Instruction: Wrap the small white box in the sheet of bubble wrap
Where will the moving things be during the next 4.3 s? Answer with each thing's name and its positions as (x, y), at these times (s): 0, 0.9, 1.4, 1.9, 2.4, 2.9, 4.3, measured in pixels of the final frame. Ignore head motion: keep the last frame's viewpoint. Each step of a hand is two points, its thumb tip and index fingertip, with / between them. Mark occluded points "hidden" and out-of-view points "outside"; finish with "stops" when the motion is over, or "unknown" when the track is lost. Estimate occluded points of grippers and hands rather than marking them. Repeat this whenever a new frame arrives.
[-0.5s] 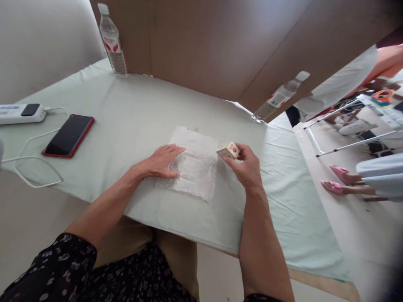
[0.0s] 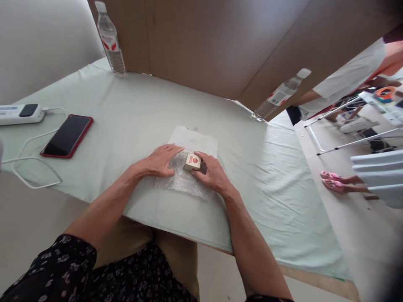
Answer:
sheet of bubble wrap: (190, 161) (190, 161) (190, 161) (191, 158) (192, 151) stops
left hand: (172, 170)/(184, 150) (172, 170)/(184, 152) (172, 169)/(185, 152) (179, 166)/(187, 157) (189, 163)/(185, 165) (190, 161)/(183, 165) (186, 162)/(187, 152)
right hand: (193, 171)/(192, 153) (193, 171)/(190, 155) (199, 177)/(203, 174) (196, 183)/(192, 185) (198, 160)/(199, 164) (198, 161)/(197, 165) (193, 168)/(189, 165)

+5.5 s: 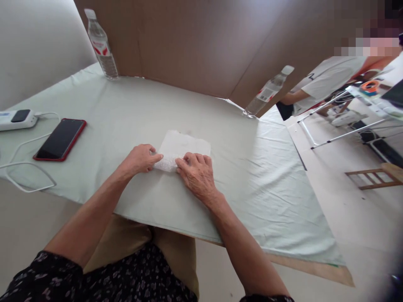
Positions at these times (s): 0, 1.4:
left hand: (163, 157)/(158, 155) (177, 154)/(175, 157)

